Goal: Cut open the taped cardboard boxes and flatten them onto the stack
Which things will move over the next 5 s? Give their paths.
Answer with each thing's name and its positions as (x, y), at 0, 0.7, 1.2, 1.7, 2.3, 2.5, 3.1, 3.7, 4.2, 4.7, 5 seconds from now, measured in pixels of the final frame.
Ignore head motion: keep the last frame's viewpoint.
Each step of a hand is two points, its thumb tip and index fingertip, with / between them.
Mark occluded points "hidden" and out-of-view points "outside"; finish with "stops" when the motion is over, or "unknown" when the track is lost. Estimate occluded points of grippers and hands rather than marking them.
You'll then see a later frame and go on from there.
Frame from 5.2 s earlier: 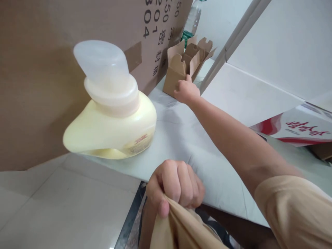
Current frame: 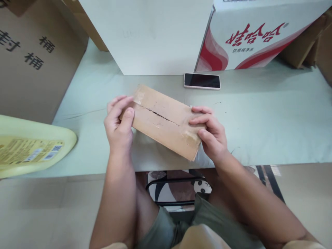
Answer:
small brown taped cardboard box: (165, 122) (150, 111) (164, 110) (167, 129) (162, 138) (162, 138) (179, 138) (188, 135) (184, 136) (183, 136) (182, 136)
white utility knife: (199, 126) (199, 126) (199, 126) (199, 126) (199, 126) (199, 126) (205, 106) hidden (191, 124) (198, 128) (195, 127)
left hand: (133, 108)/(131, 99) (107, 106)/(108, 100) (129, 112)/(144, 133) (151, 123)/(150, 121) (136, 111)/(132, 102) (136, 111)/(132, 103) (152, 109)/(148, 100) (159, 109)/(157, 100) (157, 113)/(158, 101) stops
right hand: (199, 131)/(188, 126) (199, 116)/(190, 109) (194, 138)/(188, 103) (187, 142)/(176, 120) (185, 140)/(173, 122) (198, 114)/(196, 111) (199, 108)/(200, 106) (217, 116)/(231, 91) (193, 124)/(187, 116) (191, 128)/(188, 122) (185, 131)/(184, 122)

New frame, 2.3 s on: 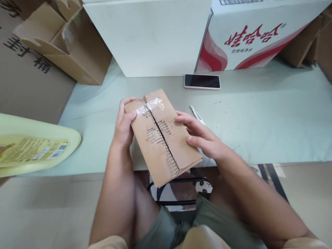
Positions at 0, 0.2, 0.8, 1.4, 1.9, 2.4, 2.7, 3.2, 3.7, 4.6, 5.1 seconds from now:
small brown taped cardboard box: (162, 137) (163, 137) (179, 136) (188, 134) (184, 135) (183, 135) (182, 135) (182, 135) (182, 135) (181, 140) (182, 140)
white utility knife: (198, 116) (198, 116) (204, 105) hidden (190, 118) (195, 122) (192, 122) (201, 122) (210, 119) (210, 129) (233, 130)
left hand: (138, 110)/(134, 102) (138, 111)/(134, 103) (153, 109)/(149, 100) (160, 109)/(158, 101) (158, 113)/(159, 101) (159, 112)/(158, 101) (159, 112)/(158, 101) (159, 110)/(159, 101) (159, 110)/(156, 97) (157, 107)/(158, 102) (153, 105)/(156, 105)
right hand: (184, 138)/(174, 121) (197, 113)/(196, 111) (198, 108)/(200, 106) (213, 112)/(226, 89) (192, 122)/(186, 115) (190, 126)/(187, 120) (184, 129)/(183, 121) (188, 127)/(188, 120) (195, 127)/(195, 122) (191, 136)/(188, 128) (209, 136)/(206, 130)

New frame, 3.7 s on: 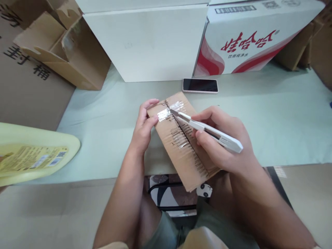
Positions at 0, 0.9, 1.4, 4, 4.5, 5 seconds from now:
small brown taped cardboard box: (182, 140) (181, 145) (181, 146) (164, 142) (171, 142) (169, 139)
white utility knife: (209, 131) (206, 140) (228, 143) (189, 123) stops
left hand: (158, 117)/(155, 103) (156, 113)/(157, 108) (153, 112)/(155, 111) (142, 104)/(136, 119) (151, 107)/(145, 117) unknown
right hand: (195, 134)/(194, 129) (191, 144)/(187, 135) (209, 144)/(205, 138) unknown

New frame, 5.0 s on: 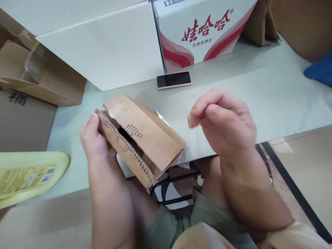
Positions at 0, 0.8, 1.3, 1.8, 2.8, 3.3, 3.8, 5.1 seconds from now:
small brown taped cardboard box: (141, 140) (125, 135) (105, 153) (132, 118) (133, 109) (138, 115) (129, 134) (137, 51)
right hand: (191, 115)/(184, 126) (158, 124)/(161, 123) (159, 128)/(155, 140) (154, 135)/(160, 102) (159, 121)/(167, 109) (170, 108)/(170, 112) (168, 112)/(171, 117) (181, 113)/(190, 116)

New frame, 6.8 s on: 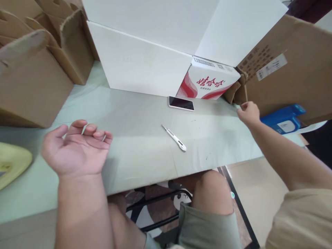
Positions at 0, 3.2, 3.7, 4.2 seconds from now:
small brown taped cardboard box: (245, 90) (262, 79) (241, 84) (239, 91)
right hand: (238, 110)/(239, 108) (248, 92)/(252, 92) (227, 100)/(230, 100) (218, 104)/(218, 97)

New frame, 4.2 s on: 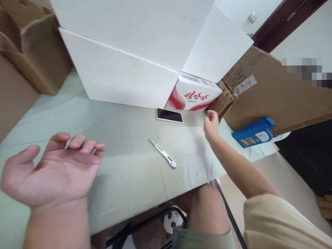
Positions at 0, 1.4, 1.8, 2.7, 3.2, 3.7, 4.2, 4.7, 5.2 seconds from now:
small brown taped cardboard box: (41, 59) (112, 131) (147, 144) (124, 152) (110, 111) (139, 140) (129, 162) (131, 162) (148, 164)
white utility knife: (163, 154) (163, 154) (163, 154) (163, 154) (163, 154) (163, 154) (163, 154) (163, 154) (168, 145)
right hand: (206, 118)/(206, 111) (140, 156)/(142, 152) (177, 164)/(189, 142) (181, 163)/(166, 148) (153, 188)/(144, 159) (168, 164)/(158, 160) (158, 188)/(148, 183) (165, 155)/(163, 151) (168, 147)/(168, 143)

